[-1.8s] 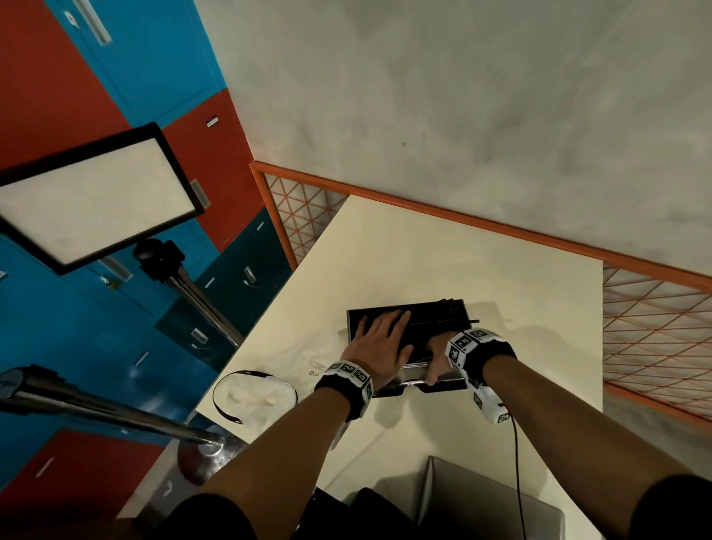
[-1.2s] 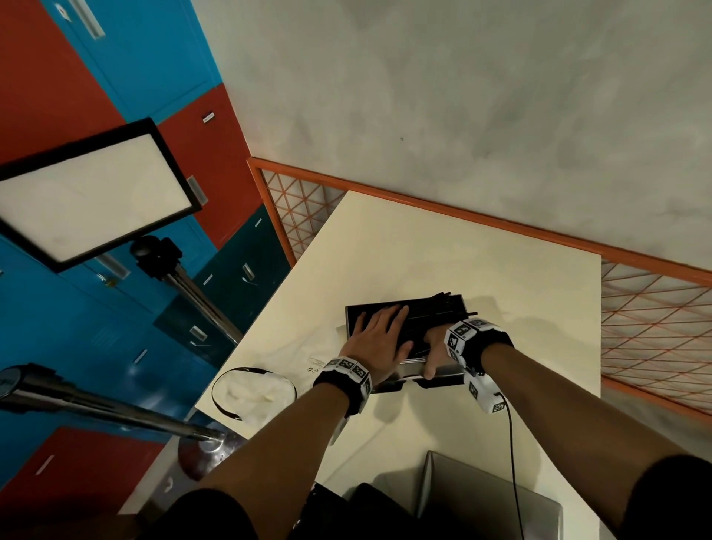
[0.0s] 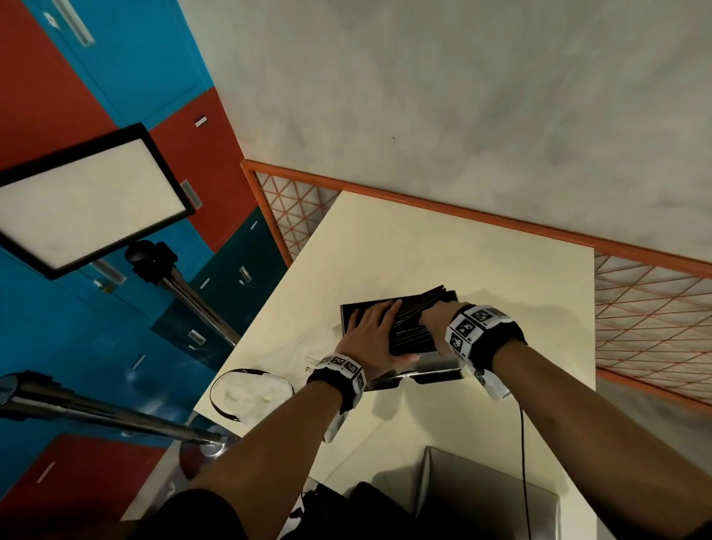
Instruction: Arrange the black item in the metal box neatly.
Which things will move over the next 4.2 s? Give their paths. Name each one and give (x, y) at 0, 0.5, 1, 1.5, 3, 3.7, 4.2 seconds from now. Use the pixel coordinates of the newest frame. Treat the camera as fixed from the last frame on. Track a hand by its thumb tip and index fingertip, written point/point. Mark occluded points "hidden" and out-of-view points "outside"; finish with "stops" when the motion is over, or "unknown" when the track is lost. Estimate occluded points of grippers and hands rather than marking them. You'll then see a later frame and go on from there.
single black straw: hidden hidden hidden hidden hidden (391, 278) (423, 285)
left hand: (416, 354)/(398, 300) (427, 353)/(414, 307) (426, 351)/(412, 310) (421, 343)/(412, 305) (403, 335)/(429, 301) (400, 328)/(394, 296) (385, 326)/(403, 307)
right hand: (438, 340)/(432, 338) (447, 350)/(434, 340) (444, 347)/(434, 335) (442, 338)/(426, 327) (443, 300)/(445, 293) (443, 302)/(448, 289) (448, 299)/(455, 286)

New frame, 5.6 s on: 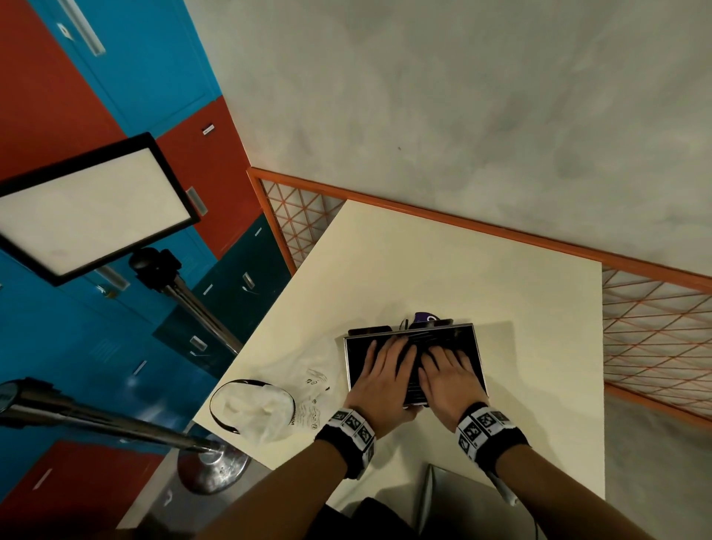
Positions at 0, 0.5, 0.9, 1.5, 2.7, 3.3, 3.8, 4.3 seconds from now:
left hand: (418, 406)/(411, 350) (427, 404)/(410, 349) (428, 404)/(410, 364) (426, 404)/(406, 344) (424, 404)/(406, 365) (426, 406)/(404, 382) (423, 412)/(405, 378) (425, 407)/(404, 363)
right hand: (422, 370)/(422, 362) (421, 357)/(422, 351) (415, 351)/(413, 335) (418, 357)/(412, 343) (423, 352)/(412, 351) (424, 358)/(422, 363) (410, 363)/(398, 365) (416, 354)/(407, 357)

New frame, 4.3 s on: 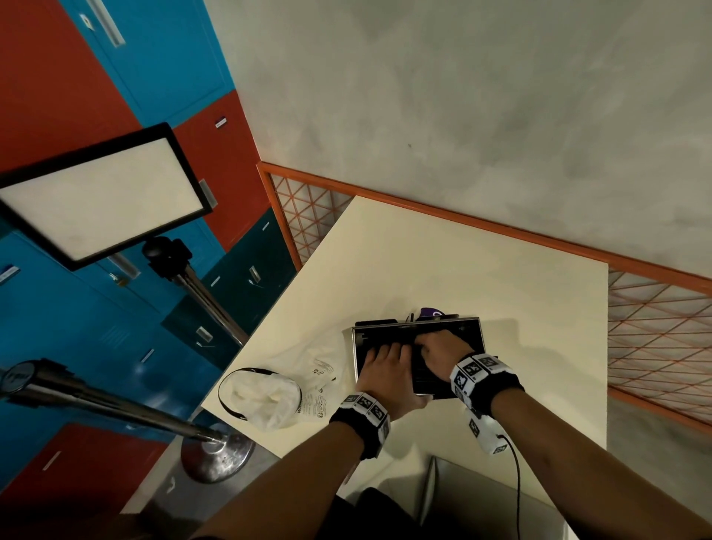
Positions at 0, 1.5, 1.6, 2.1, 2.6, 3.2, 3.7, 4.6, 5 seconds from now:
rectangular metal box: (421, 360) (418, 354) (419, 355) (419, 358) (420, 357) (420, 357) (415, 341) (422, 370) (422, 373)
bundle of black straws: (419, 363) (417, 356) (417, 357) (416, 363) (417, 364) (416, 363) (412, 335) (420, 378) (421, 384)
left hand: (431, 398)/(410, 355) (431, 393)/(412, 347) (431, 395)/(414, 344) (431, 394)/(410, 348) (431, 396)/(412, 346) (431, 401)/(410, 341) (423, 370)/(402, 331) (408, 310)/(410, 302) (408, 309)/(418, 311)
right hand: (423, 346)/(414, 349) (419, 342)/(422, 347) (419, 346)/(421, 347) (413, 346)/(405, 327) (413, 343)/(407, 332) (411, 345)/(408, 331) (407, 339)/(408, 336) (410, 381)/(416, 361) (411, 388)/(417, 365)

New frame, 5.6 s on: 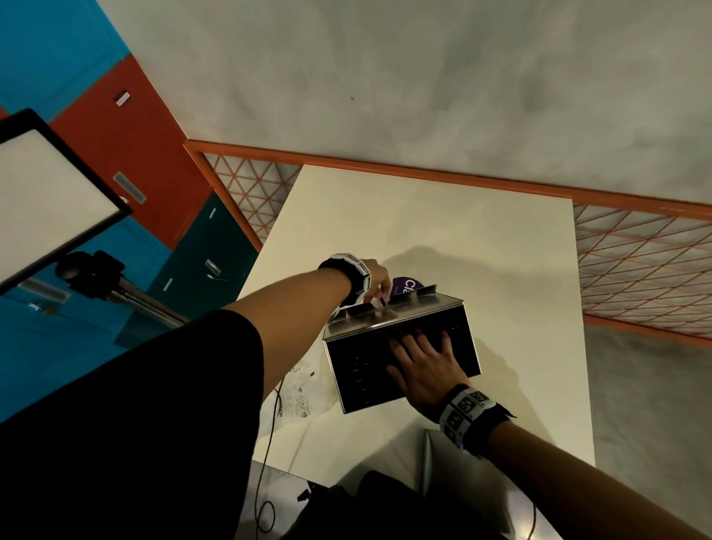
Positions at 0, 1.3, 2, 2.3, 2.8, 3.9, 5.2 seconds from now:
rectangular metal box: (402, 351) (400, 342) (400, 342) (400, 342) (401, 350) (389, 328) (395, 330)
bundle of black straws: (400, 360) (398, 348) (399, 347) (399, 347) (400, 362) (384, 316) (394, 328)
single black straw: (382, 301) (379, 295) (379, 290) (376, 284) (362, 259) (405, 276) hidden
left hand: (367, 293)/(378, 301) (364, 286)/(370, 288) (363, 282)/(364, 285) (361, 260)/(357, 265) (316, 232)/(321, 232) (336, 326)/(337, 324) (415, 361)/(388, 324)
right hand: (390, 368)/(394, 345) (387, 359)/(393, 346) (386, 357)/(393, 348) (386, 358)/(392, 347) (382, 359)/(384, 343) (388, 295)/(392, 296) (393, 326)/(391, 316)

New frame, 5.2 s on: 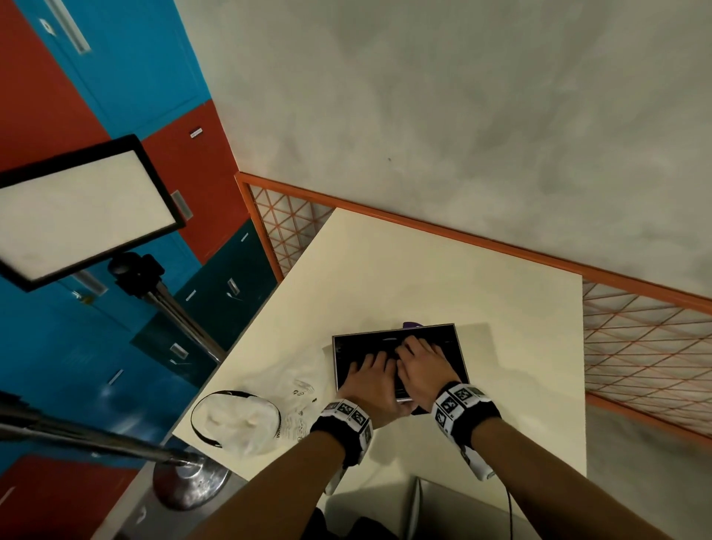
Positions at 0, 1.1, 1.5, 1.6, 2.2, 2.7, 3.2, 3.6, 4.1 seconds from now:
bundle of black straws: (399, 366) (399, 374) (400, 378) (400, 379) stops
left hand: (415, 402)/(394, 362) (416, 408)/(389, 360) (415, 410)/(389, 366) (415, 411)/(389, 367) (417, 410)/(391, 374) (416, 413)/(386, 352) (413, 418)/(386, 359) (409, 416)/(388, 378) (411, 415)/(388, 373)
right hand: (399, 364)/(398, 355) (394, 358)/(385, 341) (396, 361)/(387, 342) (396, 361)/(387, 344) (393, 362)/(383, 352) (390, 375)/(386, 349) (407, 422)/(393, 359) (416, 419)/(400, 371) (408, 419)/(395, 369)

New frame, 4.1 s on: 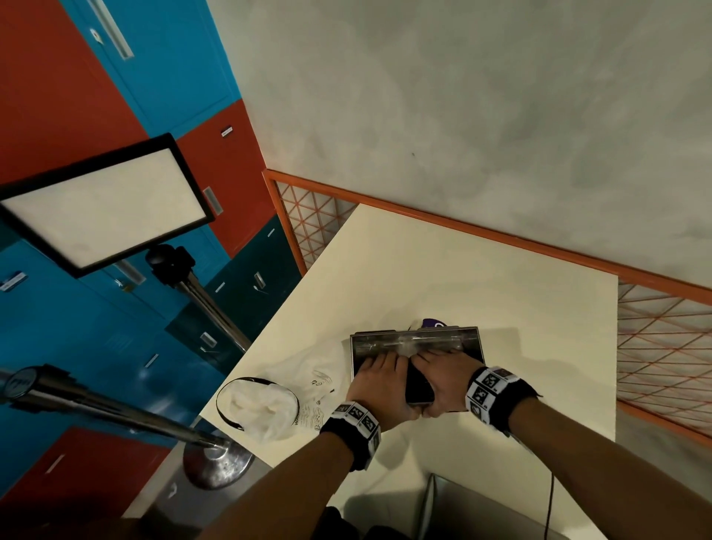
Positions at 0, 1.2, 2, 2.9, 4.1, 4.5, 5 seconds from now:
bundle of black straws: (417, 380) (419, 379) (416, 362) (414, 352) (418, 365) stops
left hand: (426, 410)/(404, 368) (420, 426)/(406, 391) (421, 405)/(408, 365) (425, 392)/(408, 346) (411, 408)/(404, 394) (404, 406)/(402, 386) (402, 408)/(398, 392)
right hand: (423, 414)/(412, 364) (428, 420)/(421, 383) (426, 403)/(417, 365) (423, 402)/(425, 356) (431, 404)/(420, 383) (426, 411)/(412, 392) (430, 409)/(414, 386)

